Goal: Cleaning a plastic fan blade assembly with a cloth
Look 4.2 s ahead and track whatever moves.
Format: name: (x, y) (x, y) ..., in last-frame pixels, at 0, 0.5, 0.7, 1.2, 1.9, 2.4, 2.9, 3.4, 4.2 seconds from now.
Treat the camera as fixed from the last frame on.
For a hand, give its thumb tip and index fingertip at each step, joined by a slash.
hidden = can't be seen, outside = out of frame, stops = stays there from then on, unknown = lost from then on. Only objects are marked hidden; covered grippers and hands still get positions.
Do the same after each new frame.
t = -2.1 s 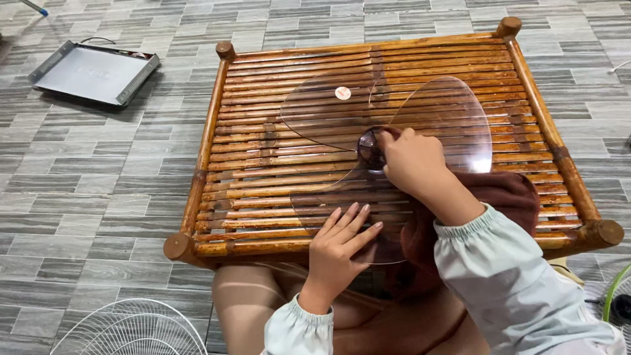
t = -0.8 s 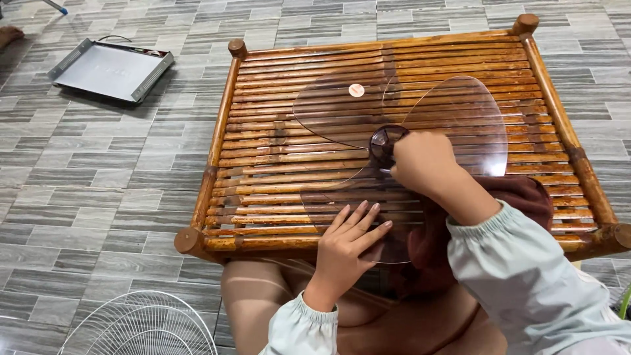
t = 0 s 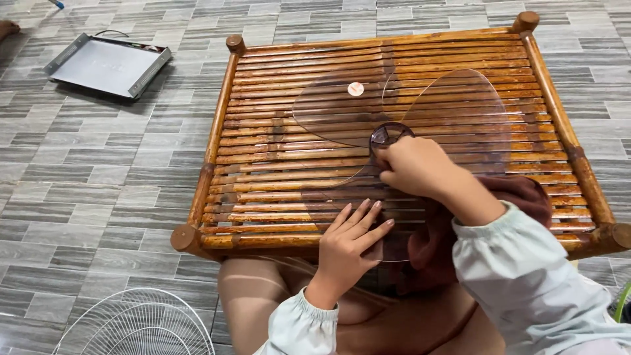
brown cloth: (473, 212) (475, 216) (470, 217) (473, 214) (473, 216) (468, 216) (466, 218) (463, 212) (511, 149)
right hand: (389, 175)/(391, 171) (398, 173)/(409, 177) (388, 165)/(387, 161) (389, 171)/(395, 170) (386, 171)/(381, 161) (403, 174)/(402, 164) (406, 154)/(405, 145) (387, 155)/(389, 141) (603, 91)/(583, 79)

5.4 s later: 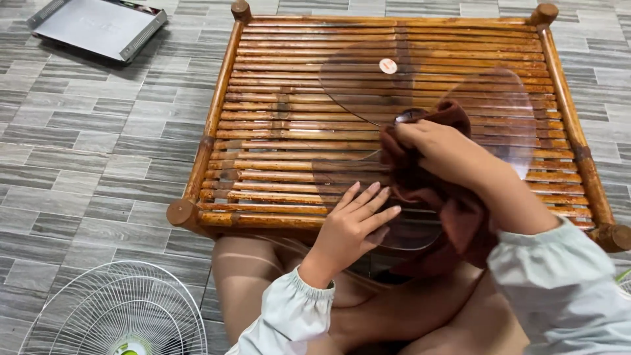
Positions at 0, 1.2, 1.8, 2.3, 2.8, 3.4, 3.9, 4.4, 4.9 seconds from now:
translucent plastic fan blade assembly: (410, 130) (417, 129) (417, 129) (417, 131) (428, 138) (442, 144) (442, 144) (436, 138) (427, 136)
brown cloth: (454, 187) (470, 196) (463, 176) (461, 165) (473, 205) (481, 170) (487, 172) (476, 189) (468, 186)
left hand: (389, 223)/(399, 207) (385, 216)/(398, 201) (389, 225)/(406, 205) (392, 225)/(410, 207) (396, 224)/(418, 212) (403, 226)/(426, 214) (400, 225)/(424, 213) (395, 228)/(419, 216) (391, 229)/(414, 211)
right hand: (424, 157)/(403, 138) (452, 145)/(439, 142) (391, 150)/(388, 138) (385, 131)/(388, 126) (444, 147)/(427, 134) (393, 125)/(398, 123) (409, 137)/(407, 125) (425, 152)/(425, 141) (407, 149)/(409, 131)

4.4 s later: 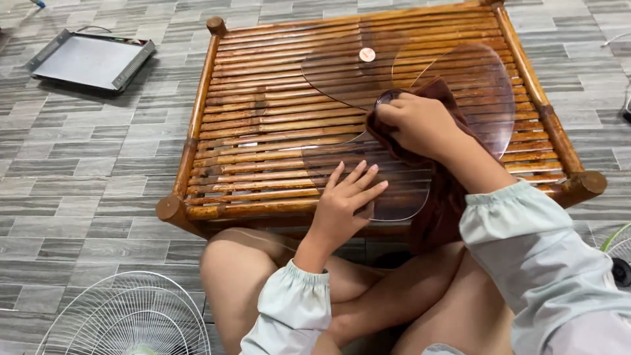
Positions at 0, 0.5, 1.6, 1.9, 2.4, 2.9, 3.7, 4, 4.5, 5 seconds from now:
translucent plastic fan blade assembly: (395, 111) (387, 111) (402, 111) (402, 112) (400, 115) (401, 115) (404, 124) (398, 128) (378, 112) (382, 116)
brown cloth: (444, 158) (436, 157) (440, 156) (439, 155) (443, 155) (437, 159) (459, 178) (457, 180) (459, 147) (440, 171)
left hand: (370, 201)/(388, 185) (367, 203)/(384, 180) (380, 201)/(394, 183) (379, 200)/(396, 184) (379, 197)/(393, 183) (381, 201)/(394, 186) (376, 208)/(391, 193) (352, 205)/(367, 192) (336, 186)/(345, 169) (337, 188)/(346, 172)
right hand: (394, 131)/(391, 119) (377, 130)/(376, 113) (409, 89)/(410, 89) (399, 108)/(381, 107) (403, 107)/(402, 96) (401, 107)/(386, 99) (429, 140)/(407, 132) (448, 120)/(421, 117) (576, 32)/(558, 19) (426, 131)/(399, 112)

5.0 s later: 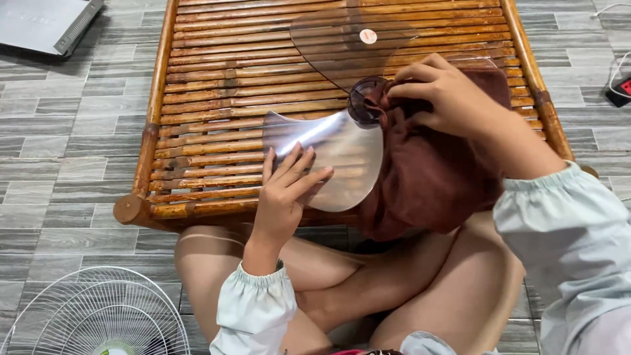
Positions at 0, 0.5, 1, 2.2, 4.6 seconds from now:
translucent plastic fan blade assembly: (372, 102) (373, 102) (373, 104) (376, 106) (359, 77)
brown cloth: (434, 163) (428, 171) (423, 174) (435, 174) hidden
left hand: (321, 186)/(330, 168) (321, 188)/(333, 172) (323, 186)/(333, 173) (326, 190)/(337, 175) (345, 192)/(347, 188)
right hand: (420, 117)/(390, 96) (386, 144)/(377, 106) (387, 138)/(382, 113) (407, 116)/(389, 109) unknown

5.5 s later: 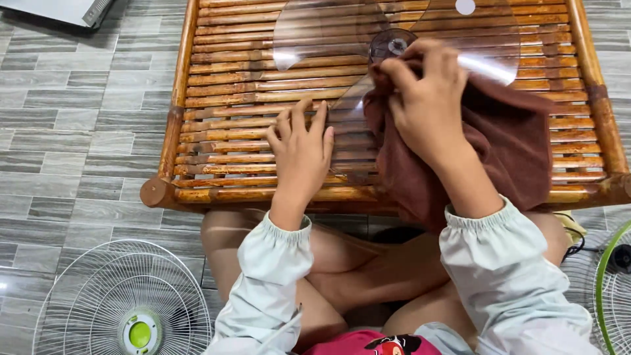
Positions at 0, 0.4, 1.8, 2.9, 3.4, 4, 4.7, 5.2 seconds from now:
translucent plastic fan blade assembly: (393, 53) (391, 64) (374, 73) (376, 72) (380, 73) (379, 68) (380, 76) (381, 75)
brown cloth: (463, 143) (458, 153) (567, 154) (446, 166) (510, 148) (560, 132) (472, 143) (471, 152)
left hand: (331, 128)/(323, 103) (319, 122)/(311, 98) (312, 127)/(331, 111) (318, 138)/(327, 117) (318, 138)/(331, 117) (320, 135)/(332, 115) (319, 136)/(331, 118) (321, 141)/(333, 122)
right hand: (402, 89)/(389, 61) (368, 131)/(362, 109) (590, 83)/(611, 73) (425, 96)/(419, 79) (607, 37)/(593, 36) (506, 114)/(554, 67) (402, 146)/(404, 129) (399, 161)/(400, 131)

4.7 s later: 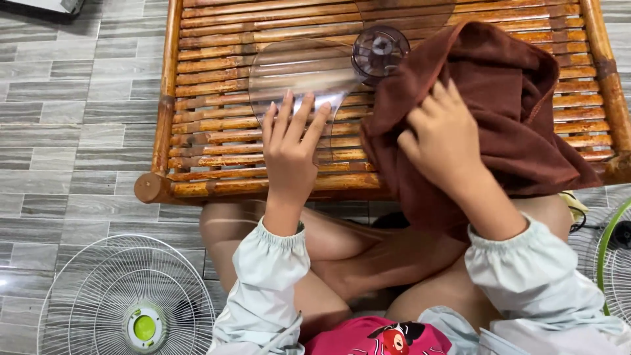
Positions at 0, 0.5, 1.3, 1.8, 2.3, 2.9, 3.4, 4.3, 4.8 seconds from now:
translucent plastic fan blade assembly: (381, 54) (382, 53) (381, 57) (376, 52) (384, 60) (382, 57) (391, 65) (386, 57) (389, 56)
brown cloth: (478, 123) (477, 133) (487, 146) (485, 131) (492, 126) (480, 132) (489, 128) (484, 130) (489, 126)
left hand: (317, 122)/(330, 102) (320, 128)/(332, 106) (321, 130)/(332, 108) (324, 131)/(330, 108) (322, 131)/(333, 109) (323, 130)/(334, 109) (323, 131)/(337, 110) (329, 129)/(332, 105) (328, 134)/(335, 110)
right hand: (405, 129)/(406, 111) (401, 145)/(401, 114) (419, 165)/(424, 136) (407, 73)/(418, 58) (456, 38)/(473, 54) (409, 51)/(424, 56) (464, 54)/(470, 63) (547, 54)/(542, 47) (575, 43)/(574, 37)

